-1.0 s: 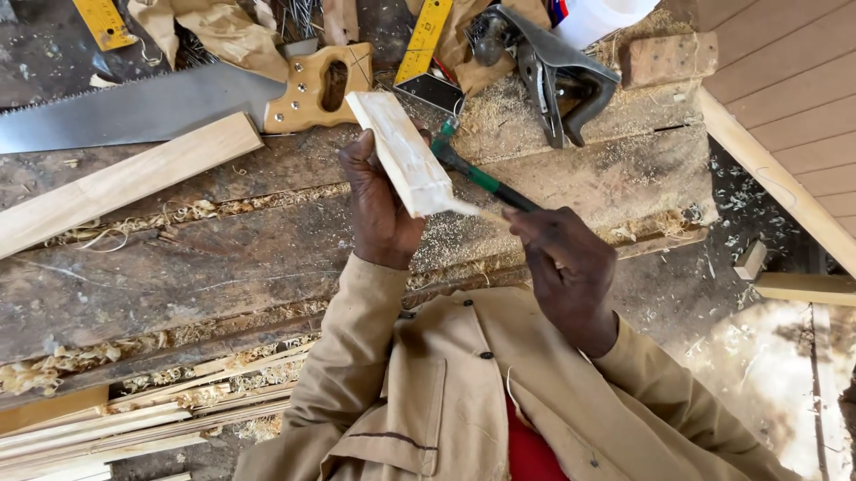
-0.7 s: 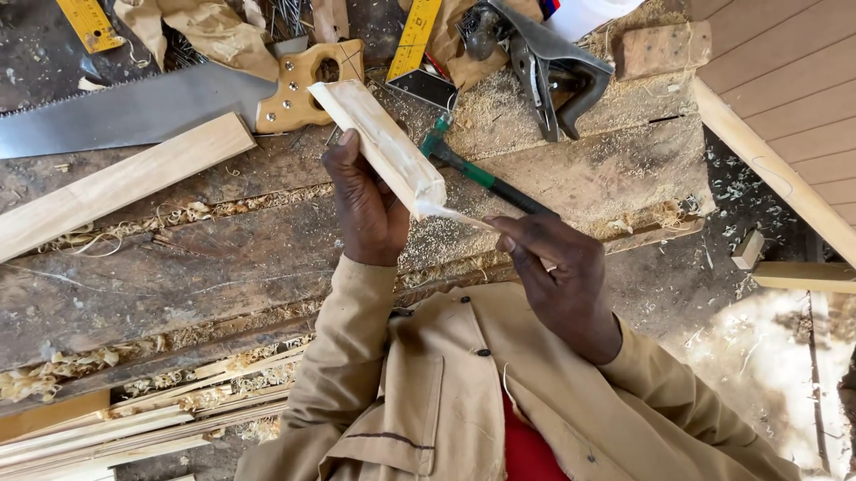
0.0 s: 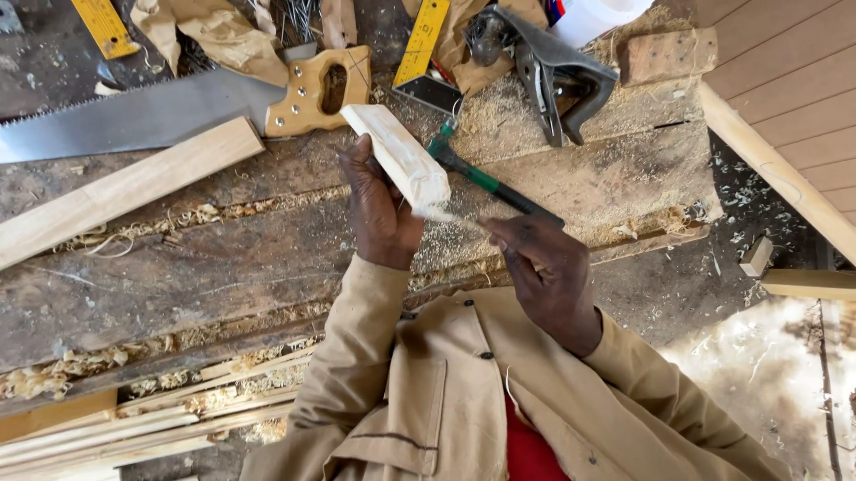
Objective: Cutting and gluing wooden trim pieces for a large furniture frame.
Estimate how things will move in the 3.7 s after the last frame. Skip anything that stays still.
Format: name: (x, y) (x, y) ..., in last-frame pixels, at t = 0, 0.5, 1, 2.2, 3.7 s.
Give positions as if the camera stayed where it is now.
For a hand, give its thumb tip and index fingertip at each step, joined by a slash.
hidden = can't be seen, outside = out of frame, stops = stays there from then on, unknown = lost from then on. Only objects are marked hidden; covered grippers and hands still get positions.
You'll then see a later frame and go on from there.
short wooden trim piece: (397, 158) (421, 177) (419, 184) (427, 197) (462, 210)
thin wooden glue spreader stick: (468, 224) (485, 185) (468, 229) (508, 191) (527, 161)
left hand: (353, 142)/(387, 128) (391, 148)/(438, 130) (385, 155)/(427, 140) (401, 170)/(434, 168) (433, 179)/(474, 172)
right hand: (509, 240)/(491, 217) (518, 203)/(505, 183) (513, 232)/(494, 221) (549, 203)/(532, 183) (519, 194)/(517, 191)

